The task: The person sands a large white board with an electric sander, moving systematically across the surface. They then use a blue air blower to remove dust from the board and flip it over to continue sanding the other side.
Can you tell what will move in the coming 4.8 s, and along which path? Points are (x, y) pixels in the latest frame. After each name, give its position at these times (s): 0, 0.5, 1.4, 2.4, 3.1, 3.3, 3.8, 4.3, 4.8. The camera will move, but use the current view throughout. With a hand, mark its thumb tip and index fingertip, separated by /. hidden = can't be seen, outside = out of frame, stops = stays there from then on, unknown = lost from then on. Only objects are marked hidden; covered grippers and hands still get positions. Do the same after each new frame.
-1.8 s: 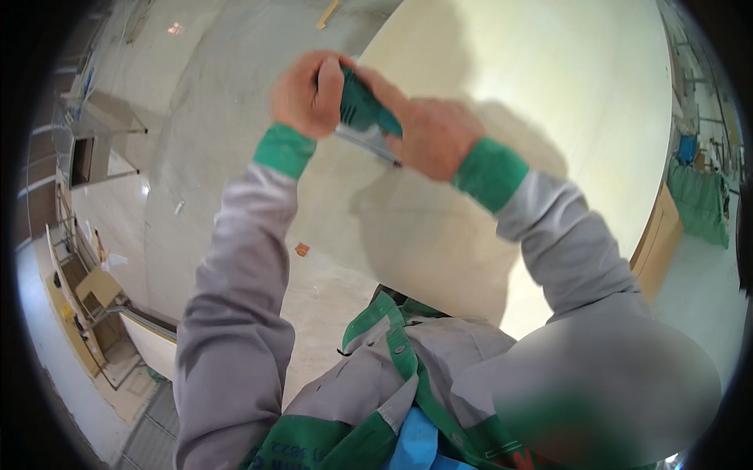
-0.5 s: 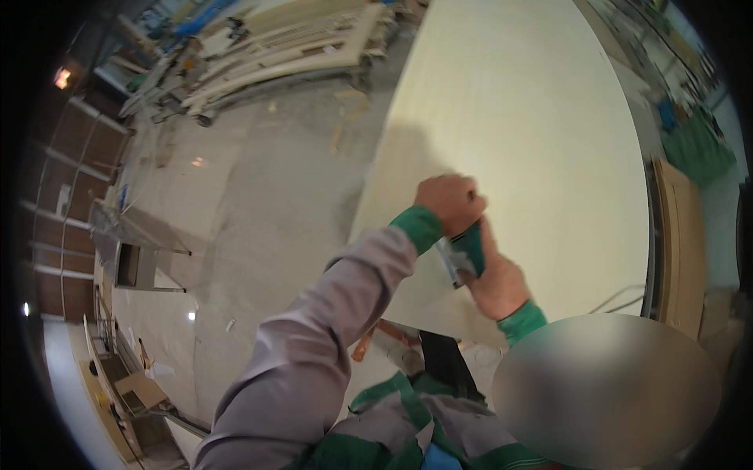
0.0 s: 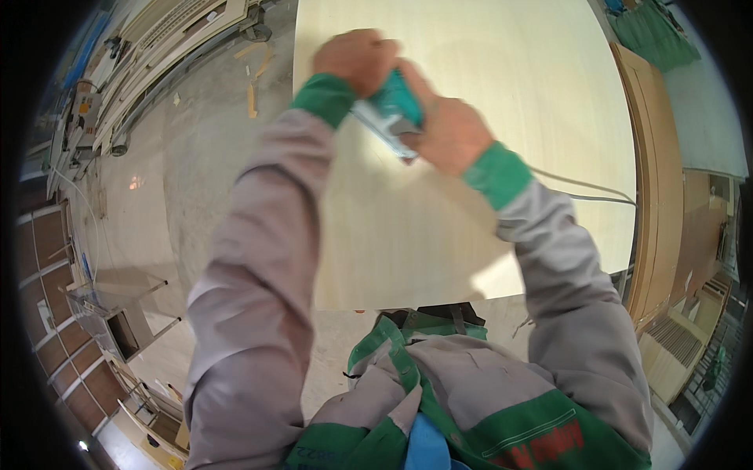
teal corded electric sander: (392, 108) (365, 170) (304, 148) (440, 34) outside (307, 8) (338, 272) (285, 27) outside
left hand: (389, 49)/(379, 56) (381, 117)/(375, 109) (321, 96)/(321, 101) (483, 16)/(477, 21) outside outside (313, 290)/(347, 268) outside outside
right hand: (408, 138)/(406, 64) (365, 213)/(388, 140) (315, 179)/(326, 108) (432, 52)/(483, 28) outside (296, 24)/outside (327, 301)/(372, 283) (282, 49)/(314, 29) outside

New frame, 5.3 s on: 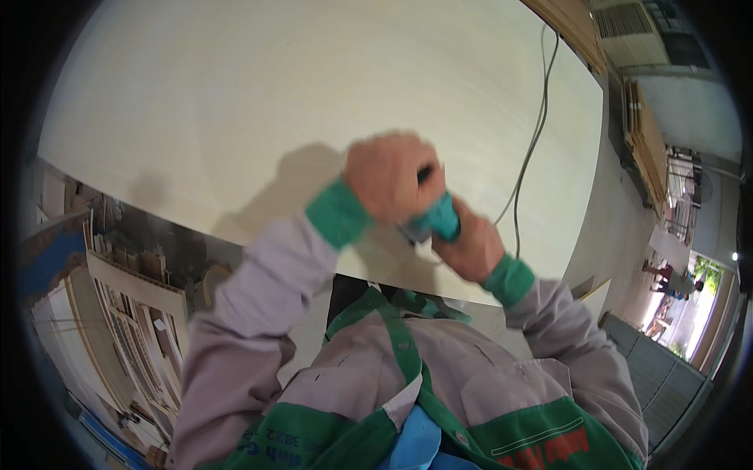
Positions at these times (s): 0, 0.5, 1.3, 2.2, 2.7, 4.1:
teal corded electric sander: (432, 219) (530, 126) (301, 119) (574, 133) outside (541, 120)
left hand: (435, 170)/(427, 168) (547, 88)/(533, 82) (274, 66)/(272, 76) (582, 102)/(573, 99) outside (565, 90)/(556, 85)
right hand: (434, 236)/(443, 191) (529, 143)/(529, 132) (338, 168)/(334, 104) (567, 145)/(567, 127) (381, 6)/outside (545, 142)/(550, 124)

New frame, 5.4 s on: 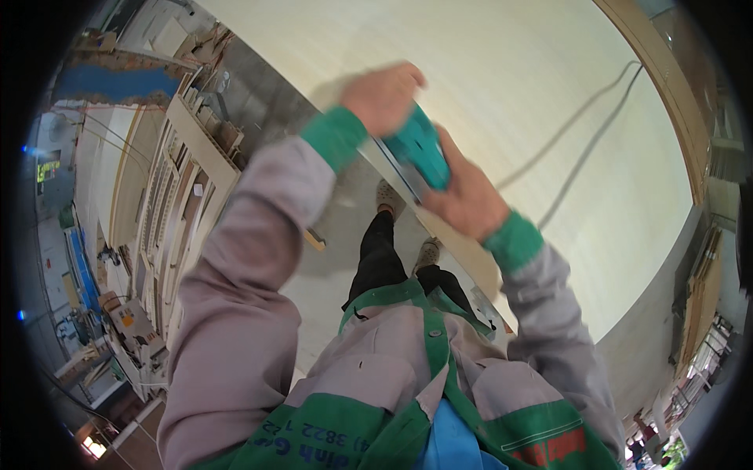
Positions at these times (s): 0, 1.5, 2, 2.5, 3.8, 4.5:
teal corded electric sander: (412, 148) (481, 239) (515, 294) (384, 6) (382, 42) (275, 59)
left hand: (416, 87)/(421, 86) (513, 242)/(509, 207) (512, 329)/(537, 296) outside (381, 51)/(379, 12) (268, 58)/(266, 27)
right hand: (432, 197)/(439, 128) (497, 271)/(499, 229) (515, 338)/(544, 300) outside (394, 60)/(380, 10) (305, 85)/(296, 45)

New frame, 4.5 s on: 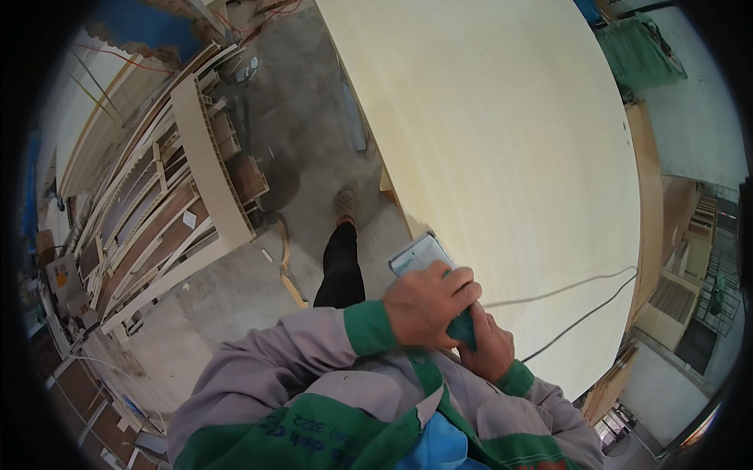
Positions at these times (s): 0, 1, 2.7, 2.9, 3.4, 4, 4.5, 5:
teal corded electric sander: (445, 300) (395, 152) (491, 265) (533, 168) (608, 186) (437, 243) (577, 151) (607, 92)
left hand: (460, 334)/(477, 293) (410, 180)/(412, 112) (485, 284)/(521, 239) (520, 190)/(551, 142) (623, 197)/(626, 167) (424, 280)/(482, 246) outside outside
right hand: (458, 340)/(471, 297) (411, 202)/(414, 138) (482, 293)/(509, 244) (524, 194)/(555, 153) (605, 199)/(630, 176) (396, 268)/(472, 260) (575, 154)/(612, 166) (611, 84)/(637, 94)

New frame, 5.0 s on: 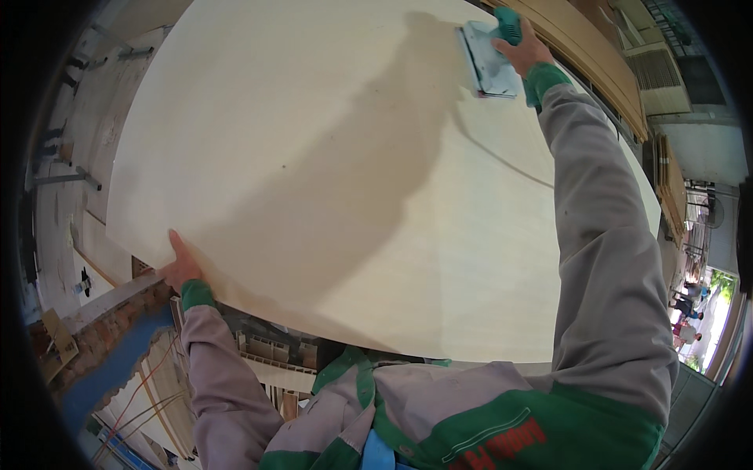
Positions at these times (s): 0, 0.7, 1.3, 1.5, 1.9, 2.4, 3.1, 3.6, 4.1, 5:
teal corded electric sander: (495, 49) (354, 279) (470, 127) (456, 61) (244, 153) (410, 355) (224, 314) (156, 249) (388, 347) (271, 292)
left hand: (174, 228)/(162, 267) (174, 227)/(181, 246) (159, 255)/(179, 254) (161, 258)/(178, 252) (160, 251)/(179, 248) (161, 237)/(181, 238) (148, 268)/(157, 254) (89, 207)/(105, 195) (411, 310)/(400, 292) (277, 273)/(268, 279)
right hand: (494, 40)/(522, 16) (371, 309)/(377, 249) (461, 132)/(510, 92) (443, 55)/(480, 27) (241, 160)/(236, 87) (427, 378)/(436, 342) (250, 336)/(209, 289) (130, 259)/(105, 226) (397, 355)/(390, 321) (319, 322)/(291, 281)

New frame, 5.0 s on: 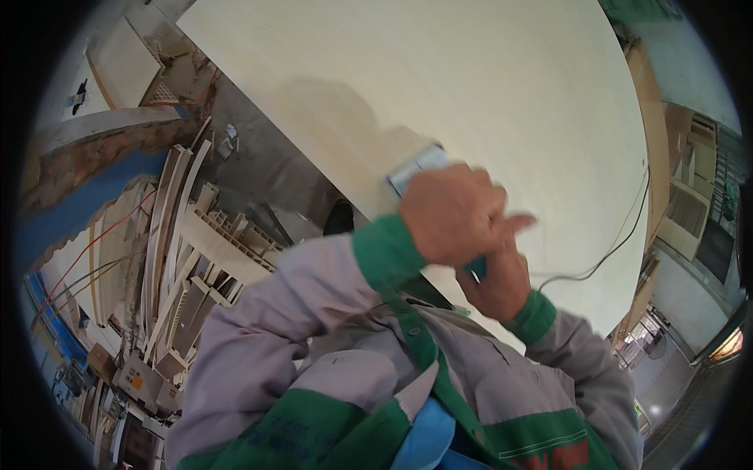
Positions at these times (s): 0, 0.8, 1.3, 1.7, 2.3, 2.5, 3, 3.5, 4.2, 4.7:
teal corded electric sander: (449, 221) (319, 100) (528, 239) (552, 308) (486, 48) outside (439, 249) (345, 186) (221, 73) outside
left hand: (526, 224)/(484, 214) (332, 19)/(295, 47) (568, 211)/(554, 200) (582, 302)/(575, 289) (516, 12)/(504, 12) outside (484, 272)/(474, 257) (386, 184)/(365, 176) (213, 26)/(202, 35) outside
right hand: (460, 269)/(475, 222) (304, 162)/(331, 61) (506, 270)/(551, 243) (539, 316)/(562, 312) (493, 68)/(528, 36) (370, 8)/outside (455, 306)/(478, 258) (394, 247)/(400, 189) (250, 104)/(253, 33) outside

